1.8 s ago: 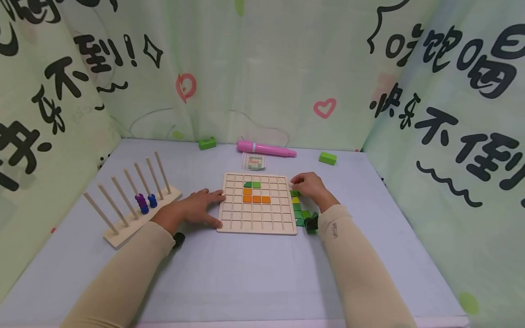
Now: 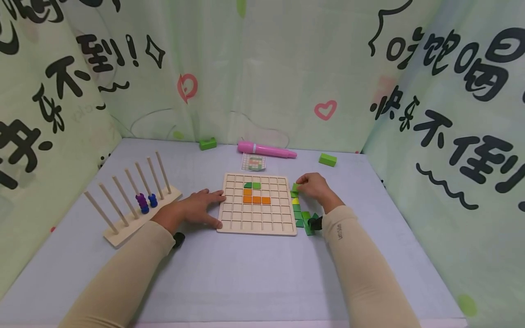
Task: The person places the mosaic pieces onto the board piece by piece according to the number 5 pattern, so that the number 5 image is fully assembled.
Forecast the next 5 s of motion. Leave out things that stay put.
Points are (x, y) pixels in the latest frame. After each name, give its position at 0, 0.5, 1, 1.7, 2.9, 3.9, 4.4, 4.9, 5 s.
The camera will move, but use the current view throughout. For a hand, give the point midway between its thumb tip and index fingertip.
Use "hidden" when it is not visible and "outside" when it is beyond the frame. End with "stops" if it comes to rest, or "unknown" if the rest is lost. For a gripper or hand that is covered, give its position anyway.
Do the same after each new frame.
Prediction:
light green square tile: (295, 188) (275, 187) (265, 185) stops
light green square tile: (294, 195) (294, 195) (294, 195) (294, 195) (294, 195) (295, 195) (298, 192) (287, 187) (284, 187)
right hand: (303, 185) (283, 183) (273, 182) (274, 182) (301, 191) (301, 193) (305, 190) (294, 184) (292, 184)

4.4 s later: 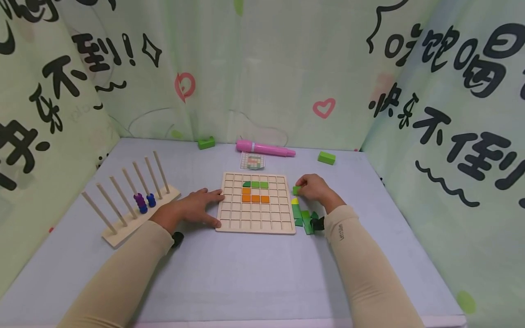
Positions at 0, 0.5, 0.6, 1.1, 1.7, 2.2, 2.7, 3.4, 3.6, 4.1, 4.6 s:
light green square tile: (296, 190) (285, 185) (283, 185) (275, 184) stops
right hand: (303, 188) (293, 183) (290, 182) (282, 181) (281, 182) (282, 182) (290, 186) (304, 198) stops

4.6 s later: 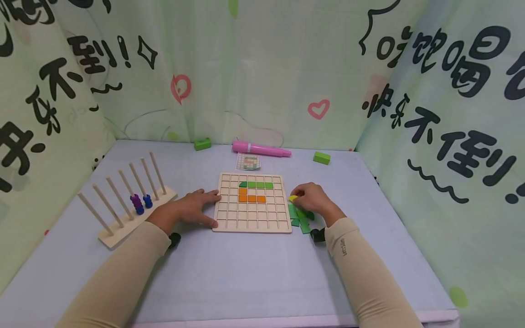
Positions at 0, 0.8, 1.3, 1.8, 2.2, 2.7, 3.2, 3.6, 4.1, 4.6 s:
yellow quarter-circle tile: (293, 198) (271, 196) stops
green square tile: (291, 208) (291, 208) (291, 208) (291, 208) (291, 208) (291, 208) (291, 208) (293, 208) (294, 208) (282, 204)
right hand: (299, 197) (279, 197) (278, 198) (277, 197) (283, 195) (297, 202) (299, 205) (300, 207) (301, 206) (289, 201)

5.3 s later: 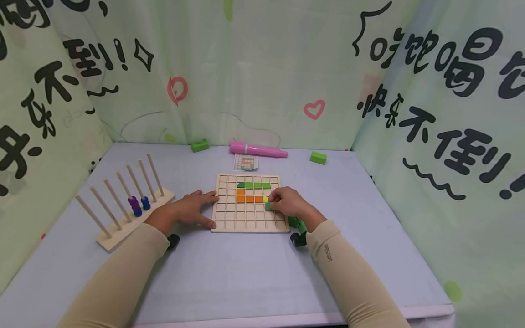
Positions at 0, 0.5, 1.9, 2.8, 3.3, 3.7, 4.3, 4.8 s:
green square tile: (292, 216) (292, 216) (292, 216) (291, 216) (292, 215) (281, 210) (269, 216) (268, 216)
right hand: (277, 203) (276, 204) (288, 205) (296, 215) (298, 214) (289, 208) (278, 212) (276, 213)

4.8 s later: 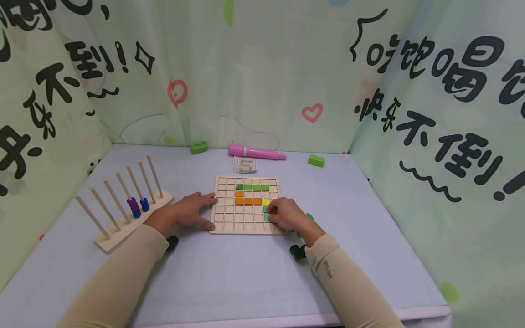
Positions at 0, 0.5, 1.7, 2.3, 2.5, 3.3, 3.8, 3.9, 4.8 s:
dark green quarter-circle tile: hidden hidden (293, 226) (294, 223) (293, 222) (270, 222) stops
right hand: (275, 214) (279, 213) (298, 226) (299, 225) (297, 222) (278, 221) (277, 222) (276, 222) (281, 216)

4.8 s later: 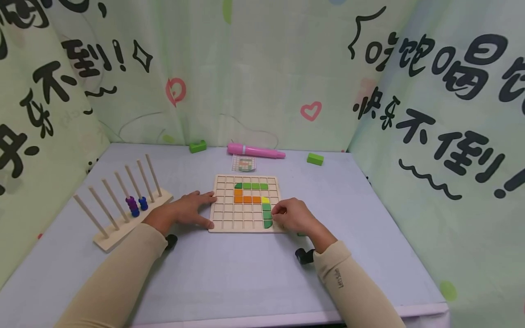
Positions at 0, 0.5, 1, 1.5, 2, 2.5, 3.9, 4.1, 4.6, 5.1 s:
green square tile: hidden (301, 225) (301, 225) (301, 225) (301, 224) (296, 221) (258, 224) stops
right hand: (280, 215) (299, 214) (308, 222) (308, 223) (308, 223) (304, 217) (266, 221) (265, 222) (274, 217) (295, 220)

